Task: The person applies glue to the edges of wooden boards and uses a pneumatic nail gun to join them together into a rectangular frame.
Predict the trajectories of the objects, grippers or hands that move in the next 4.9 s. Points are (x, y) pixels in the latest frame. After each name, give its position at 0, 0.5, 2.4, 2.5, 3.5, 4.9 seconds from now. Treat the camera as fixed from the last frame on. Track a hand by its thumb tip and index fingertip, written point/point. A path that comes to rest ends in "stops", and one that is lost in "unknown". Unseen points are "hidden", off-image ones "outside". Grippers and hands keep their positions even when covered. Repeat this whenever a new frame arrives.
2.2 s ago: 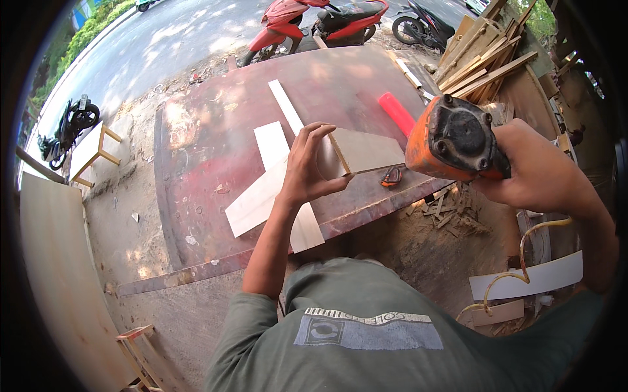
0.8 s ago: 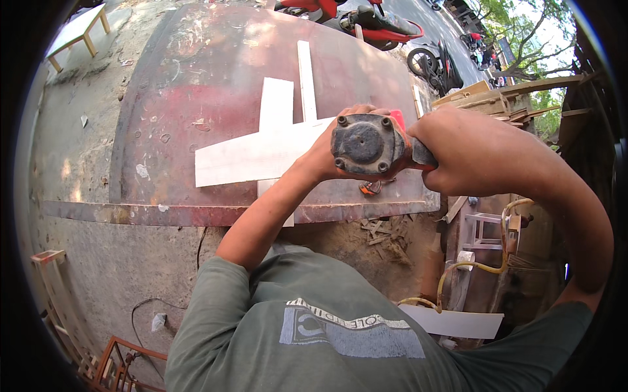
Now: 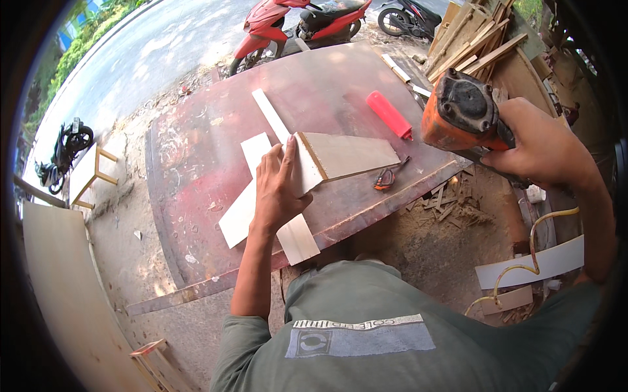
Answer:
orange pneumatic nail gun: (465, 118) (513, 128) (525, 76) (525, 76) (521, 77) (520, 96)
L-shaped plywood board assembly: (265, 191) (341, 87) (428, 35) (428, 35) stops
left hand: (304, 195)/(291, 137) (347, 115)/(392, 60) (454, 85)/(487, 72) (453, 85)/(486, 71) (453, 85)/(486, 71) (458, 87)/(488, 76)
right hand: (490, 156)/(481, 128) (535, 164)/(530, 138) (543, 88)/(542, 76) (543, 88)/(542, 77) (545, 94)/(546, 85) (550, 116)/(542, 100)

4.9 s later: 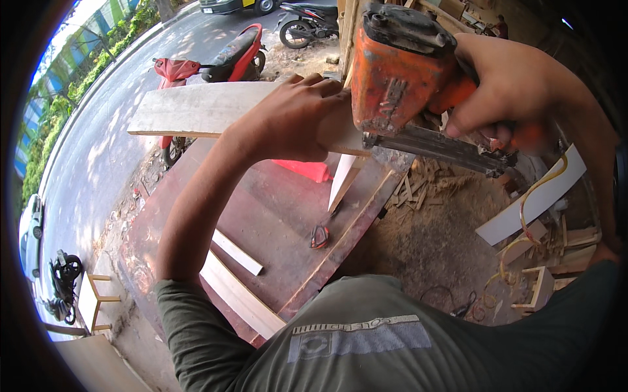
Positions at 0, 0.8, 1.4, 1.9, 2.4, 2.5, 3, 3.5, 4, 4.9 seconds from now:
orange pneumatic nail gun: (417, 93) (456, 95) (424, 87) (401, 82) (426, 79) (418, 90) (376, 150) stops
L-shaped plywood board assembly: (240, 110) (232, 124) (230, 136) (229, 135) (230, 116) (235, 109) (249, 93) (282, 89) (302, 75) (304, 94)
left hand: (319, 143)/(353, 101) (296, 167)/(340, 113) (298, 179)/(341, 122) (293, 173)/(334, 120) (273, 155)/(321, 101) (268, 145)/(309, 95) (270, 133)/(291, 100) (315, 133)/(332, 114) (338, 161)/(287, 144) (316, 192)/(207, 148)
right hand: (463, 131)/(445, 98) (485, 143)/(482, 102) (462, 134)/(461, 105) (446, 128)/(446, 97) (434, 106)/(435, 94) (424, 113)/(423, 104) (380, 167)/(377, 146) (352, 141)/(336, 127) (343, 127)/(329, 129) (398, 38)/(363, 50)

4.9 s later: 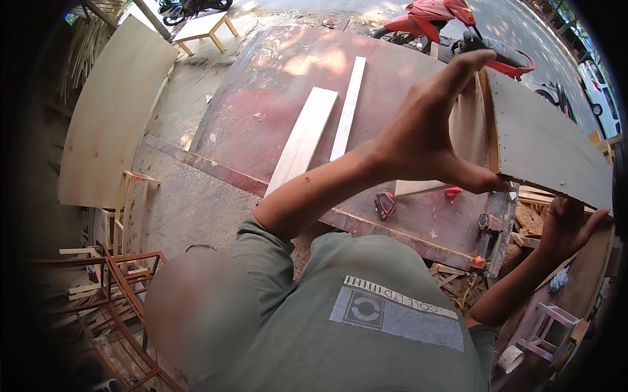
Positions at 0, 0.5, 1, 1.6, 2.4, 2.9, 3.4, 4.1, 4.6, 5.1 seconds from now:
L-shaped plywood board assembly: (549, 142) (391, 35) (321, 50) (295, 36) (345, 61) (338, 47) (333, 47) (367, 61) (356, 59) (350, 61)
narrow wooden strip: (349, 108) (349, 108) (349, 108) (349, 113) (469, 160) (428, 152) (432, 147) (428, 142) (434, 153) (437, 158)
red glue bottle: (452, 193) (452, 193) (452, 193) (452, 193) (452, 193) (452, 193) (452, 193) (451, 173) (450, 160) (565, 156)
left hand: (488, 191)/(486, 61) (231, 58)/outside (386, 121)/(427, 29) (330, 65)/(411, 16) (378, 103)/(445, 61) (393, 93)/(449, 49) (418, 145)/(464, 64) (442, 145)/(490, 93) (457, 165)/(494, 100) (459, 170)/(494, 111)
right hand: (602, 213)/(587, 183) (484, 63)/(425, 45) (315, 51)/(295, 49) (340, 159)/(332, 151) (493, 158)/(513, 145) (447, 135)/(496, 129) (452, 107)/(495, 110) (499, 127)/(504, 110) (437, 167)/(456, 163) (550, 152)/(560, 138)

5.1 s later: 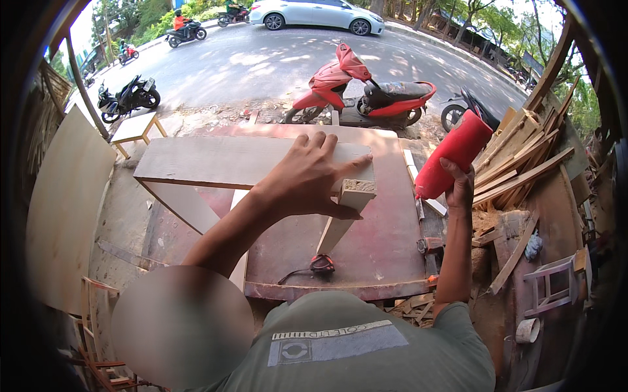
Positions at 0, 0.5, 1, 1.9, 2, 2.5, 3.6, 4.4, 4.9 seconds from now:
L-shaped plywood board assembly: (250, 162) (243, 160) (249, 161) (253, 167) (249, 168) (244, 169) (248, 166) (231, 151) (242, 160)
narrow wooden strip: (343, 214) (340, 219) (342, 214) (344, 226) (344, 226) (342, 228) (338, 224) (352, 217) (370, 233)
red glue bottle: (452, 157) (470, 162) (495, 154) (456, 108) (449, 105) (429, 108) (393, 228) stops
left hand: (354, 215)/(368, 159) (356, 219)/(367, 159) (352, 215)/(369, 159) (356, 226)/(369, 170) (357, 228)/(367, 175) (353, 229)/(343, 188) (350, 226)/(370, 164) (309, 207)/(334, 129) (318, 196)/(340, 133)
right hand: (444, 161)/(452, 144) (467, 171)/(473, 146) (491, 154)/(501, 134) (475, 113)/(441, 70) (464, 102)/(436, 66) (437, 105)/(407, 74) (385, 229)/(395, 210) (361, 213)/(343, 203) (397, 228)/(363, 221)

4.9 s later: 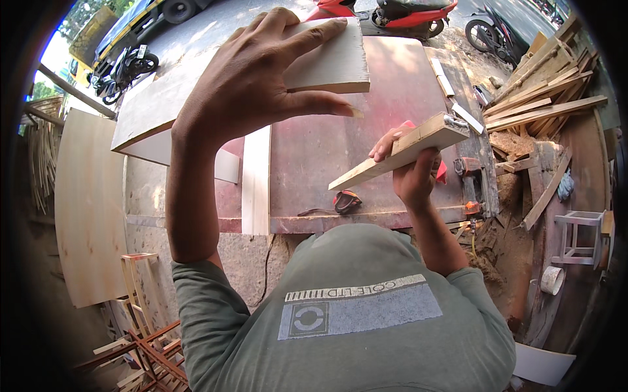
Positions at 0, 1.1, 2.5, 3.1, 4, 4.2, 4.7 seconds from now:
L-shaped plywood board assembly: (216, 83) (225, 75) (232, 78) (230, 81) (233, 81) (233, 82) (241, 79)
narrow wooden strip: (404, 153) (364, 149) (366, 146) (369, 144) stops
left hand: (329, 110)/(347, 22) (352, 115)/(358, 30) (340, 113)/(360, 40) (340, 112)/(360, 39) (344, 116)/(362, 42) (343, 116)/(362, 43) (350, 118)/(358, 46)
right hand: (438, 148)/(394, 138) (359, 122)/(377, 91) (362, 125)/(378, 93) (381, 118)/(390, 102) (379, 116)/(388, 107) (379, 117)/(386, 108) (376, 120)/(386, 110)

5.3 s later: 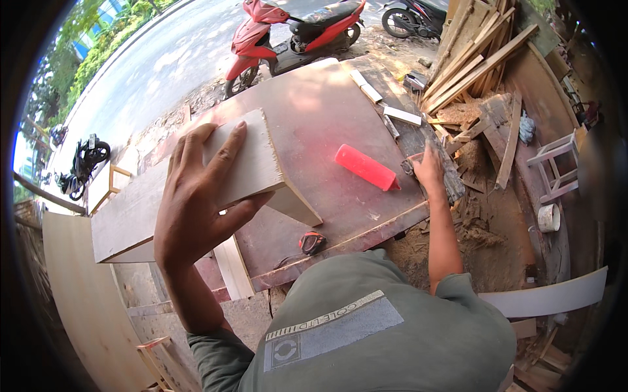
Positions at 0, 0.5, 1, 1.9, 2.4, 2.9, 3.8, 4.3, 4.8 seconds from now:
orange pneumatic nail gun: (416, 167) (440, 153) (465, 72) (356, 72) (343, 65) (297, 69) (276, 82) (301, 75) (315, 72)
narrow wooden strip: (294, 204) (282, 214) (276, 220) (270, 222) (268, 224) (273, 220) (275, 219) stops
left hand: (256, 196)/(240, 129) (263, 195)/(243, 128) (263, 196)/(245, 128) (269, 196)/(243, 128) (272, 209)/(245, 131) (272, 205)/(243, 128) (270, 214)/(246, 135) stops
right hand: (411, 160)/(423, 143) (433, 166)/(439, 161) (489, 120)/(469, 81) (398, 145)/(324, 83) (399, 122)/(276, 91) (350, 118)/(272, 88) (334, 116)/(275, 122) (354, 118)/(285, 109) (360, 130)/(280, 113)

